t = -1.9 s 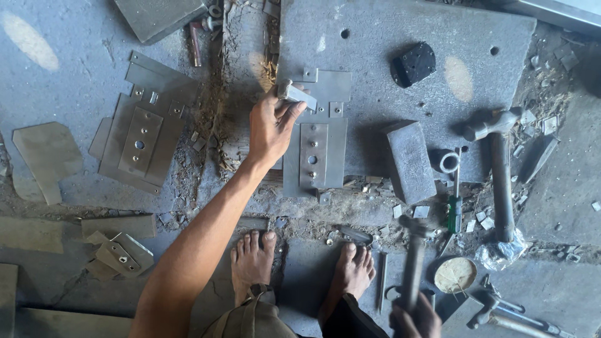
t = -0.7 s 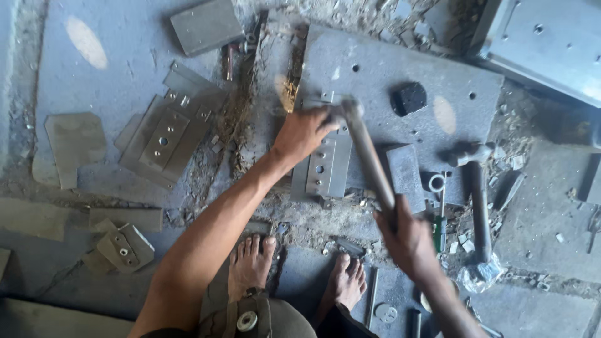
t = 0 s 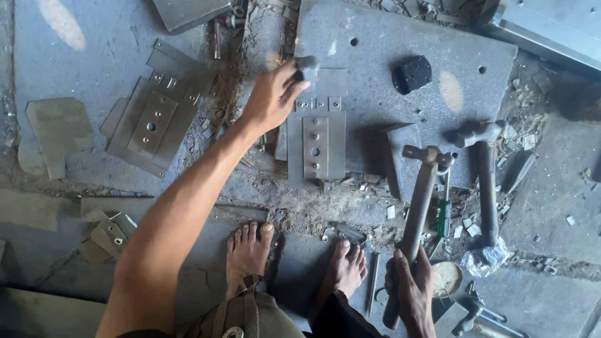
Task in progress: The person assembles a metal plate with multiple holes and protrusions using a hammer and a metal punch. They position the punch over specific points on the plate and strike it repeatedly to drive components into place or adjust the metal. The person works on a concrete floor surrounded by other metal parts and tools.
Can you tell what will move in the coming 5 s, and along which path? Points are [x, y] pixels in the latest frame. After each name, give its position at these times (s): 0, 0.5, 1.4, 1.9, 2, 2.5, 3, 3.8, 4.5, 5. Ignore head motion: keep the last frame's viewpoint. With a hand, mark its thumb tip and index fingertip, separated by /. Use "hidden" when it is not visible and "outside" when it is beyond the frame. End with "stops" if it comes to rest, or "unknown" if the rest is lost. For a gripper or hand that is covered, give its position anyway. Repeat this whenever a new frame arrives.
notched metal plate with holes and rivets: [317, 133] [317, 133] [317, 133] [317, 133] [317, 133] [317, 133] [317, 133] [313, 126] [310, 121] [299, 132]
short square metal punch: [307, 69] [318, 79] [329, 86] [307, 78] [307, 77] [307, 78] [313, 80] hidden hidden [295, 79]
ball-peen hammer with plain handle: [419, 211] [418, 202] [497, 256] [401, 200] [414, 202] [407, 199] [530, 240] [391, 220] [386, 220] [380, 229]
left hand: [303, 84]/[308, 68] [312, 91]/[317, 78] [317, 93]/[316, 83] [308, 86]/[311, 71] [308, 88]/[310, 73] [308, 88]/[310, 75] [310, 91]/[313, 78] [305, 136]/[285, 111] [305, 120]/[304, 77] [303, 96]/[306, 83]
right hand: [395, 251]/[396, 252] [396, 248]/[397, 248] [416, 213]/[416, 211] [384, 240]/[384, 242] [393, 244]/[393, 248] [389, 245]/[391, 250] [404, 197]/[412, 200] [374, 263]/[373, 265] [369, 264]/[369, 262] [363, 269]/[363, 271]

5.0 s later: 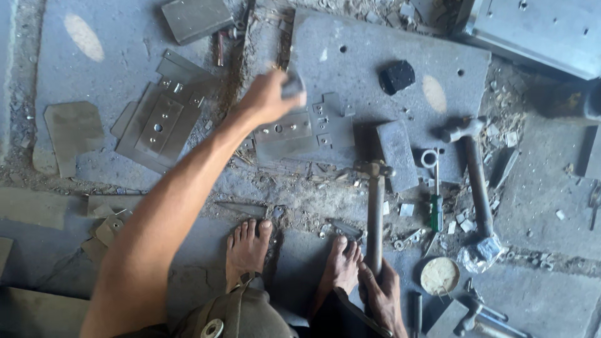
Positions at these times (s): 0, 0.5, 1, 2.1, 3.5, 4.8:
short square metal punch: [293, 85] [314, 94] [312, 101] [293, 89] [332, 105] [308, 98]
ball-peen hammer with plain handle: [376, 225] [392, 225] [395, 224] [398, 186] [461, 275] [389, 204]
left hand: [301, 100]/[303, 90] [317, 95]/[319, 78] [323, 109]/[308, 95] [298, 92]/[294, 78] [328, 114]/[324, 100] [313, 107]/[314, 93]
right hand: [361, 264]/[361, 267] [372, 265]/[374, 269] [377, 266]/[378, 269] [385, 231]/[385, 235] [420, 223]/[421, 226] [377, 247]/[379, 254]

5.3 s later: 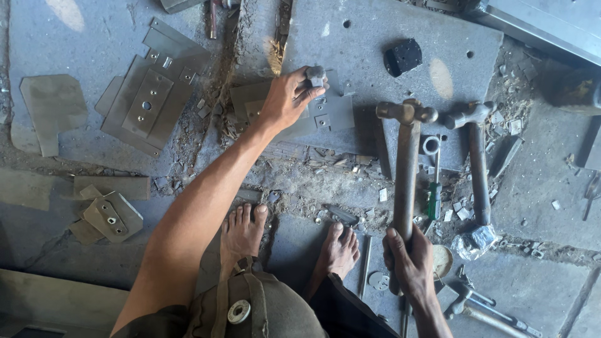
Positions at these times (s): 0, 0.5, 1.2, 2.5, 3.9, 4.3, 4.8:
short square metal punch: [316, 80] [324, 83] [314, 71] [311, 71] [294, 79] [298, 82] [304, 82]
ball-peen hammer with plain handle: [405, 177] [404, 180] [402, 185] [400, 149] [379, 198] [391, 192] [431, 183]
left hand: [321, 90]/[322, 77] [324, 92]/[324, 78] [319, 83]/[321, 69] [314, 82]/[315, 69] [303, 85]/[297, 73] [308, 90]/[299, 82] [314, 88]/[304, 83]
right hand: [390, 231]/[390, 237] [426, 234]/[429, 224] [387, 228]/[389, 231] [390, 206]/[393, 202] [367, 245]/[369, 240] [376, 243]/[379, 236] [401, 244]/[402, 237]

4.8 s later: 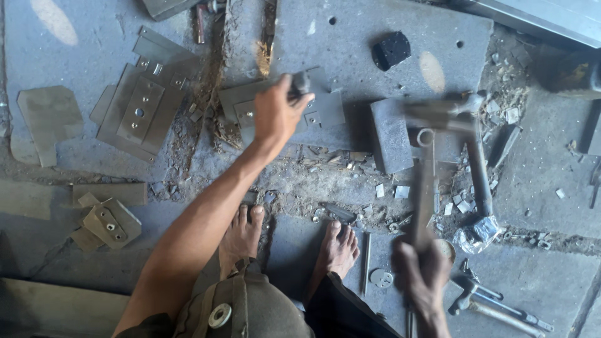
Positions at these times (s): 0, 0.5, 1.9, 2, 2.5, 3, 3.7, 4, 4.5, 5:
notched metal plate with holes and rivets: [297, 115] [297, 115] [248, 86] [256, 84] [357, 131] [354, 139] [348, 141] [349, 138] [352, 137] [349, 144]
short square metal punch: [300, 86] [284, 81] hidden hidden hidden hidden hidden hidden hidden hidden
ball-peen hammer with plain handle: [425, 183] [369, 180] [369, 231] [369, 231] [375, 215] [382, 233] [448, 175] [445, 176] [417, 178] [424, 180]
long rectangular steel block: [391, 136] [391, 136] [378, 115] [376, 110] hidden hidden hidden hidden hidden hidden
left hand: [310, 92]/[300, 88] [304, 90]/[295, 84] [208, 97]/[214, 79] [216, 98]/[222, 78] [327, 126]/[335, 113] [331, 128]/[338, 117] [327, 129]/[332, 118] stops
right hand: [401, 245]/[402, 238] [366, 232]/[368, 228] [359, 110]/[384, 89] [355, 109]/[383, 84] [367, 221]/[379, 211] [373, 248]/[384, 230] [442, 212]/[460, 183] [444, 213]/[460, 185] [432, 219]/[444, 189] [442, 213]/[448, 185]

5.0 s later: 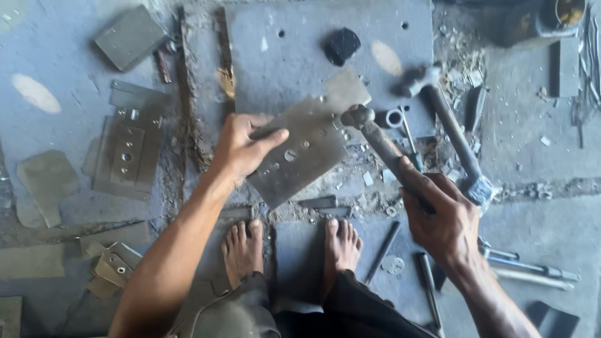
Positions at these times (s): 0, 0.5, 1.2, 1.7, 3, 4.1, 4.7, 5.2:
notched metal plate with holes and rivets: [306, 139] [277, 120] [233, 122] [245, 123] [262, 128] [256, 132] stops
ball-peen hammer with plain handle: [389, 155] [384, 220] [372, 231] stops
long rectangular steel block: hidden [336, 113] [331, 114] [347, 111] [356, 112] stops
left hand: [284, 131]/[285, 122] [231, 160]/[229, 139] [257, 152]/[256, 131] [231, 137]/[209, 110] [249, 144]/[228, 118] [245, 141]/[225, 122] [270, 155]/[279, 146] [261, 158]/[238, 115]
right hand: [406, 182]/[402, 154] [380, 232]/[393, 211] [308, 133]/[342, 117] [342, 140]/[368, 125] [367, 81]/[359, 60] [375, 101]/[368, 87] [431, 210]/[431, 207] [390, 276]/[390, 271]

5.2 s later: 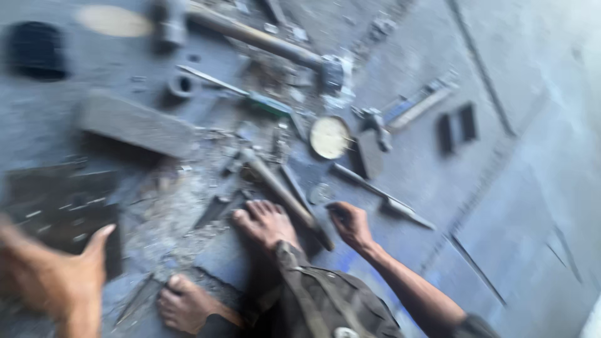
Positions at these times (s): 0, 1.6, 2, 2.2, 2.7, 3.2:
notched metal plate with holes and rivets: [64, 214] [33, 250] [57, 216] [71, 221] [51, 216] [45, 222]
green-handled screwdriver: [252, 97] [257, 92] [184, 11] outside hidden hidden
left hand: [107, 232]/[12, 229] [27, 279]/[8, 275] [48, 254]/[36, 244] [66, 258]/[53, 251] [49, 264]/[34, 252] [35, 259]/[21, 251]
right hand: [331, 213]/[328, 209] [255, 112]/[254, 83] [178, 2]/[181, 21] outside [222, 74]/[217, 67] [212, 77]/[206, 70]

